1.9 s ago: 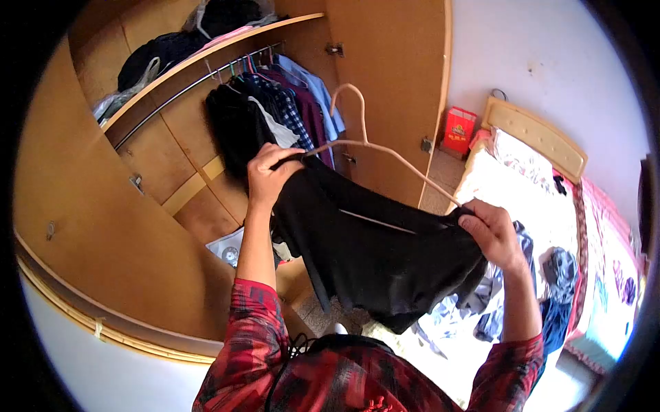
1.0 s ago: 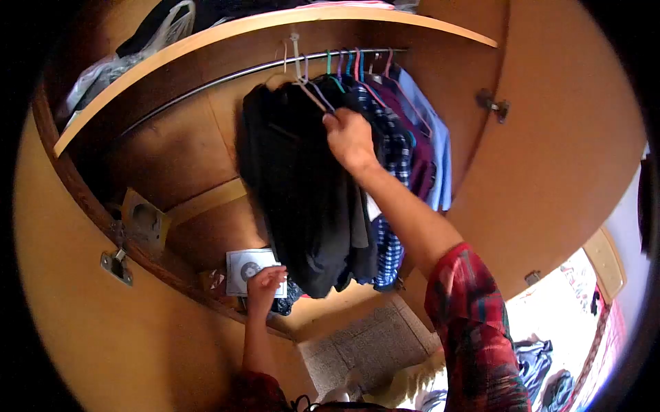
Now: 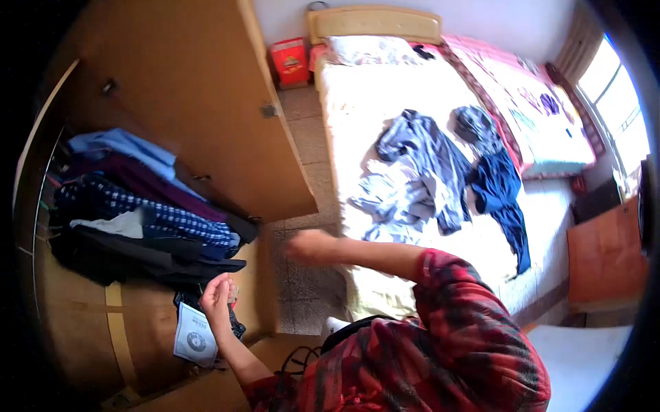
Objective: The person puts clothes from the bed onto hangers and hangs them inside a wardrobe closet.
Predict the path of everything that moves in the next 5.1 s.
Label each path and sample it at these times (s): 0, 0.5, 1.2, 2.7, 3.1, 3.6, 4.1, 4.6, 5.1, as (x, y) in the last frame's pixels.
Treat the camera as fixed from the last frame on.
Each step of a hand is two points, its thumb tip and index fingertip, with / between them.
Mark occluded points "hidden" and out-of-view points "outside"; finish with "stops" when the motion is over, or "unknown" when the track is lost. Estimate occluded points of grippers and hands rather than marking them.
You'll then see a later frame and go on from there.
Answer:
bunch of colored hangers: hidden (502, 98) (502, 98) (502, 98) (502, 98) (510, 112) (503, 117) (492, 108) (501, 104)
left hand: (224, 281)/(225, 274) (446, 306)/(445, 294) (541, 302)/(538, 296) (598, 202)/(595, 200) (578, 167)/(574, 164) (561, 148)/(557, 147) (552, 137)/(548, 137) (549, 135)/(544, 137) (557, 138)/(553, 140)
right hand: (294, 258)/(296, 255) (509, 329)/(507, 331) (518, 367)/(517, 366) (592, 235)/(592, 237) (572, 180)/(571, 183) (539, 125)/(539, 124) (524, 121)/(524, 120) (503, 102)/(506, 105) (514, 103)/(517, 104)

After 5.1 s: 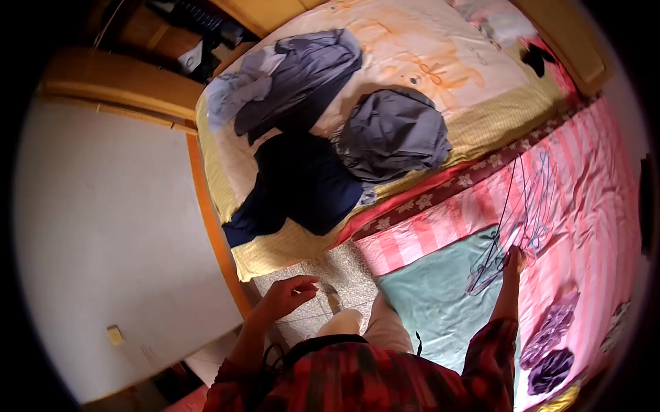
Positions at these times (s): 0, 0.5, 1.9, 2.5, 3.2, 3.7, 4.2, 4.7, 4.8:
bunch of colored hangers: (516, 221) (430, 245) (217, 210) (205, 173) (250, 154) stops
pink plastic hanger: hidden hidden (189, 217) (173, 175) (234, 163) (184, 144) (181, 116) (218, 99) (227, 92)
left hand: (313, 294)/(316, 280) (224, 336)/(226, 324) (142, 272)/(145, 266) (134, 222)/(137, 216) (142, 174)/(146, 170) (141, 145)/(146, 141) (141, 133)/(146, 128) (149, 118)/(153, 115) (151, 115)/(155, 112)
right hand: (514, 244)/(513, 253) (410, 289)/(413, 291) (192, 239)/(192, 242) (176, 197)/(175, 200) (231, 173)/(237, 170) (176, 160)/(180, 163) (178, 122)/(179, 123) (214, 106)/(215, 106) (221, 99)/(225, 101)

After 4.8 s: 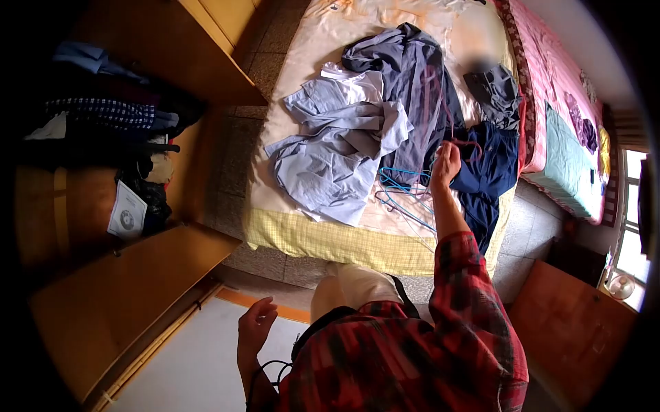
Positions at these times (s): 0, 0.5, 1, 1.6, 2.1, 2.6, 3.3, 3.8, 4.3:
pink plastic hanger: (438, 129) (419, 136) (419, 90) hidden hidden hidden (525, 227) (271, 325) (182, 242)
light blue collared shirt: (332, 154) (333, 154) (341, 148) (228, 355) (183, 381) (229, 298) (176, 244) (155, 330) (186, 256)
left hand: (275, 313)/(270, 299) (269, 302)/(265, 290) (251, 300)/(248, 285) (193, 327)/(122, 256) (203, 400)/(99, 375) outside/(176, 399) unknown
right hand: (445, 141)/(439, 143) (394, 140)/(403, 142) (420, 118)/(408, 106) unknown

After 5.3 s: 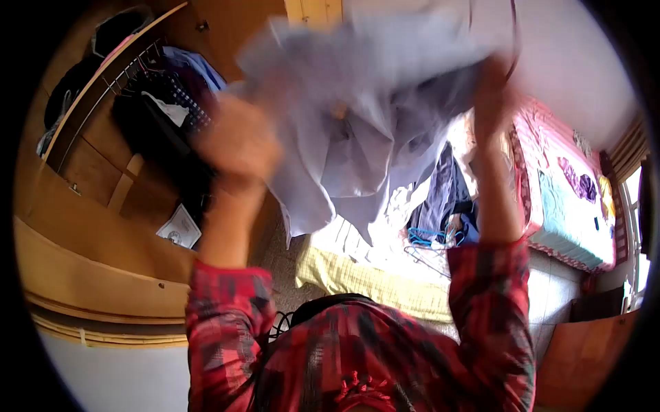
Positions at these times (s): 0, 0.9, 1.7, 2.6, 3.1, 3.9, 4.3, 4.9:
pink plastic hanger: (500, 46) (410, 138) (446, 214) (321, 154) (266, 185) (249, 176) (278, 182) (245, 141)
light blue collared shirt: (356, 113) (388, 223) (334, 220) (321, 212) (268, 225) (308, 181) (341, 174) (291, 189)
left hand: (269, 122)/(265, 111) (344, 230)/(360, 215) (318, 177)/(322, 163) (257, 134)/(262, 134) (203, 166)/(204, 155) (183, 185)/(181, 183) (220, 179)/(221, 177) (208, 158)/(199, 158)
right hand: (448, 91)/(445, 88) (427, 140)/(425, 140) (464, 202)/(463, 202) (387, 224)/(384, 217) (311, 222)/(298, 212) (370, 69)/(359, 67) (400, 84)/(399, 82) (336, 214)/(333, 207)

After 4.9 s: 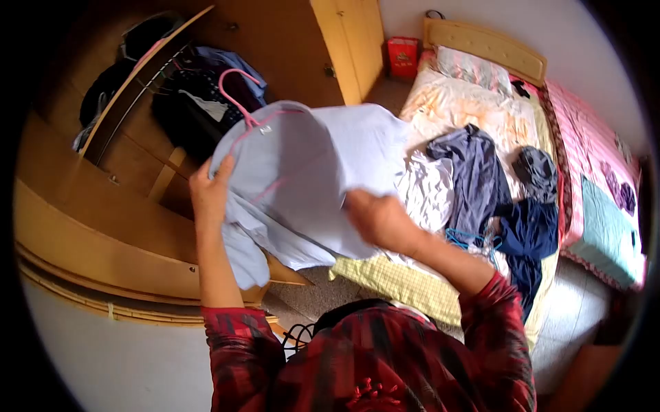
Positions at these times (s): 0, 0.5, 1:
pink plastic hanger: (268, 139) (253, 183) (265, 172)
light blue collared shirt: (309, 185) (288, 214) (271, 213)
left hand: (231, 155)/(225, 155) (213, 199)/(210, 193) (222, 188)/(217, 180)
right hand: (353, 212)/(350, 205) (349, 220)/(337, 200) (313, 175)/(322, 176)

